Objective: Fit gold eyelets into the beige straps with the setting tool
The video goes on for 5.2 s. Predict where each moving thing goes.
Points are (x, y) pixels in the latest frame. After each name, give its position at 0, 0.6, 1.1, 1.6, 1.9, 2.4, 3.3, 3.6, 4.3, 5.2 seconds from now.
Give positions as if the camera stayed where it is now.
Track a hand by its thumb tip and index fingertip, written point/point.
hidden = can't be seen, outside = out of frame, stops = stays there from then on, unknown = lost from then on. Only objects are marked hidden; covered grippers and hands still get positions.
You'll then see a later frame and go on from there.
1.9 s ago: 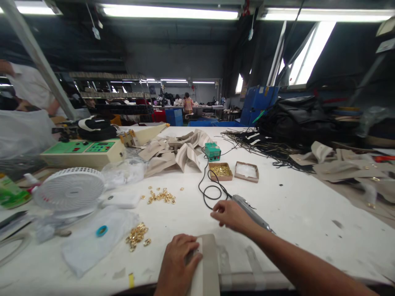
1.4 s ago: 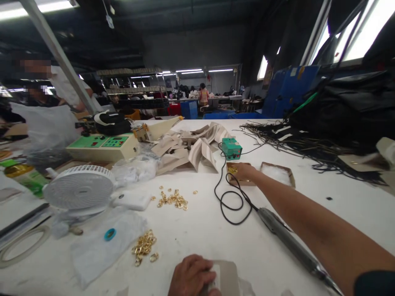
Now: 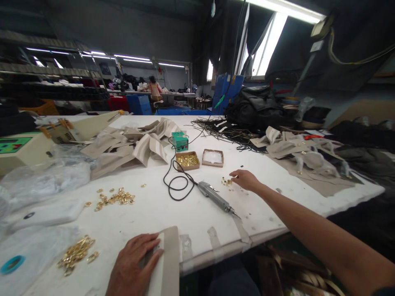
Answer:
beige strap panel with white stripes: (164, 265) (165, 263) (166, 258) (166, 260) (167, 261) (166, 258) (167, 257) (167, 258) stops
right hand: (232, 180)/(228, 179) (248, 214)/(246, 215) (252, 189)/(251, 189) (248, 187)/(246, 188) (245, 188)/(243, 188) (241, 188)/(239, 189) (260, 192)/(257, 191) (251, 190)/(249, 190) (244, 185)/(247, 187) (247, 183)/(247, 187)

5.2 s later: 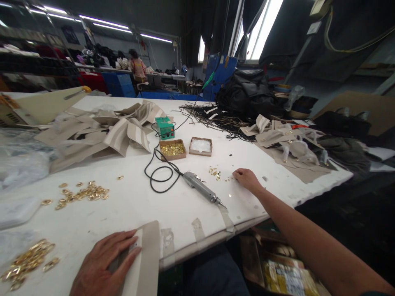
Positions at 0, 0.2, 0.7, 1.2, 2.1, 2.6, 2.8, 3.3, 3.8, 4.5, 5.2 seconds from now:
beige strap panel with white stripes: (143, 261) (143, 261) (143, 263) (142, 264) (141, 271) (139, 277) stops
right hand: (234, 173)/(234, 177) (233, 176)/(232, 179) (232, 179)/(231, 181) (244, 175)/(243, 177) (242, 184)/(241, 186) (231, 192)/(230, 193) (230, 193)/(230, 194) (232, 192)/(230, 193) (229, 179)/(227, 182) (228, 180)/(225, 181) (222, 179)/(221, 180)

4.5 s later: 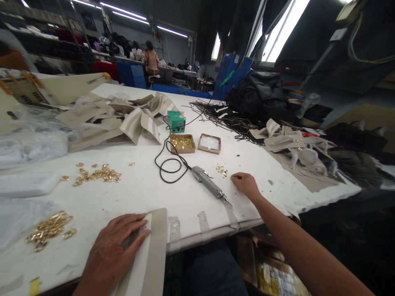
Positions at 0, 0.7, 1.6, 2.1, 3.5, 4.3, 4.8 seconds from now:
beige strap panel with white stripes: (147, 257) (148, 256) (146, 259) (146, 259) outside outside outside
left hand: (147, 232)/(145, 223) (147, 233)/(145, 223) (147, 233)/(146, 223) (147, 233)/(146, 223) (144, 236)/(145, 230) (145, 241)/(144, 232) (143, 243)/(143, 231)
right hand: (234, 178)/(231, 179) (229, 176)/(227, 178) (225, 178)/(226, 182) (225, 179)/(226, 183) (223, 184)/(226, 188) (141, 236)/(144, 240) (141, 236)/(146, 240)

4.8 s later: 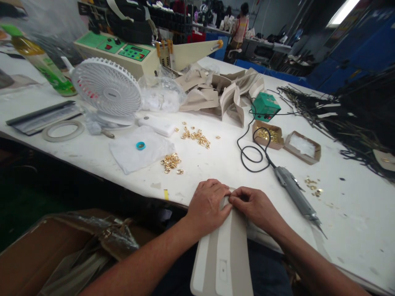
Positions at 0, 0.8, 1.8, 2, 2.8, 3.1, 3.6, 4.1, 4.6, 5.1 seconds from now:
beige strap panel with white stripes: (223, 247) (224, 247) (227, 243) (226, 245) (226, 246) (226, 246) (226, 248) (227, 248) (227, 252) (228, 239)
gray corded electric screwdriver: (296, 193) (296, 193) (295, 188) (294, 188) (286, 170) (283, 169) (278, 177) (269, 177) (263, 178) (259, 171)
right hand: (232, 199)/(232, 203) (230, 199)/(233, 197) (293, 195)/(299, 191) (293, 193)/(298, 191) (255, 173)/(258, 180) (250, 174)/(252, 181) (241, 183)/(246, 186) (234, 184)/(241, 189) (233, 191)/(239, 192) (258, 182)/(254, 180)

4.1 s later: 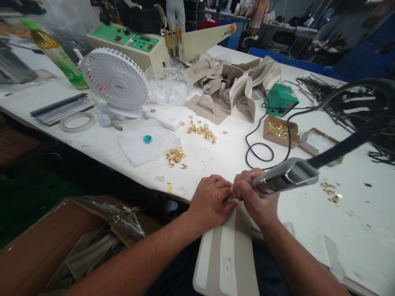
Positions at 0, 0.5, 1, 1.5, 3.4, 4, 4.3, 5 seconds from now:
beige strap panel with white stripes: (227, 247) (226, 250) (229, 238) (236, 252) (193, 250) (183, 253) (201, 248) (242, 259)
gray corded electric screwdriver: (278, 178) (271, 179) (265, 169) (283, 189) stops
gold eyelet fitting: hidden hidden hidden hidden hidden (204, 176) (214, 255) (254, 265)
left hand: (234, 201)/(235, 196) (233, 203)/(233, 199) (236, 209)/(237, 192) (231, 218)/(227, 198) (244, 275)/(245, 276) (171, 253)/(182, 231) (200, 258)/(202, 232) (247, 288)/(245, 250)
right hand: (237, 184)/(245, 189) (236, 191)/(243, 192) (265, 183)/(261, 180) (272, 217)/(270, 199) (184, 175)/(182, 174) (204, 181)/(202, 180) (223, 261)/(219, 263) (257, 270)/(254, 273)

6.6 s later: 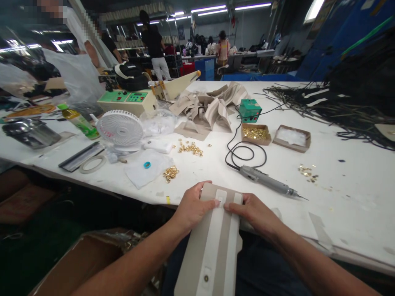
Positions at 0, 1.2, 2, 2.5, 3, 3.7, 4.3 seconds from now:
beige strap panel with white stripes: (213, 243) (214, 218) (221, 208) (216, 218) (223, 222) (224, 227) (224, 230)
left hand: (222, 202)/(213, 184) (221, 192)/(224, 187) (221, 191)/(221, 186) (221, 195)/(222, 189) (223, 199)/(223, 191) stops
right hand: (224, 205)/(222, 209) (227, 191)/(229, 193) (340, 186)/(336, 186) (338, 188)/(339, 192) unknown

